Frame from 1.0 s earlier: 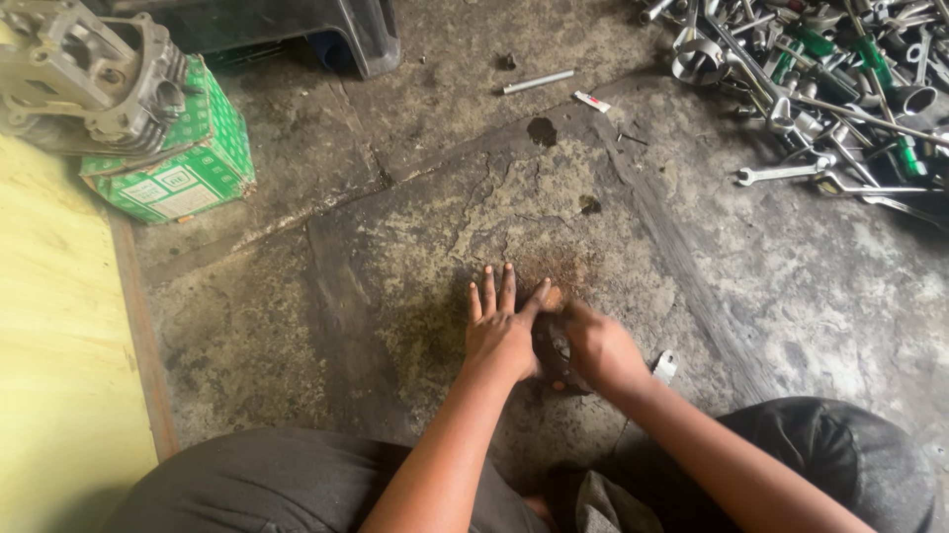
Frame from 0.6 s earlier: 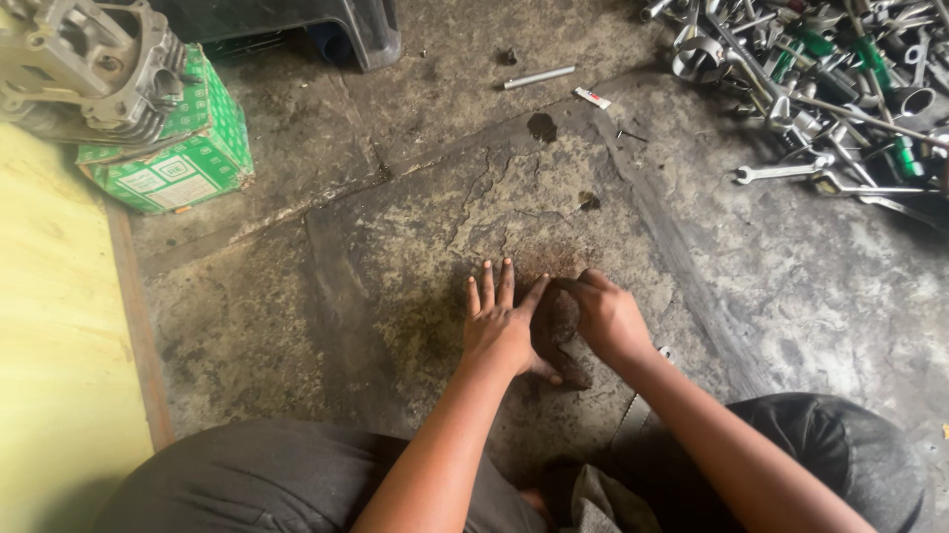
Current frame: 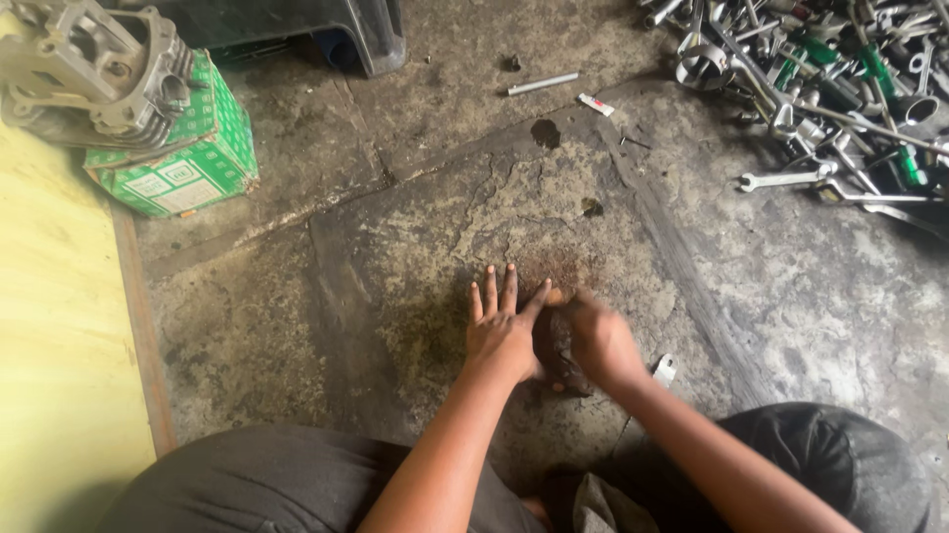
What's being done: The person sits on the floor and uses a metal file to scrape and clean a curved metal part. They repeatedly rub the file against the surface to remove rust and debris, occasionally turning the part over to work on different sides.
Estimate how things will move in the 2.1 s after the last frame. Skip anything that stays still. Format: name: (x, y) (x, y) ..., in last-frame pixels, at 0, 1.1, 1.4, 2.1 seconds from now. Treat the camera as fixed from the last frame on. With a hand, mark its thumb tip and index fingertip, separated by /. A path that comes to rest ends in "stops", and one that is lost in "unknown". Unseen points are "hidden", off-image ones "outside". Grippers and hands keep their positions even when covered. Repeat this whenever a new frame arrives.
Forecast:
small dark abrasive scraping tool: (569, 306) (547, 332) (548, 335) (561, 316)
right hand: (582, 327)/(550, 313) (575, 331)/(560, 326) (581, 344)/(555, 327) (560, 337)/(560, 322)

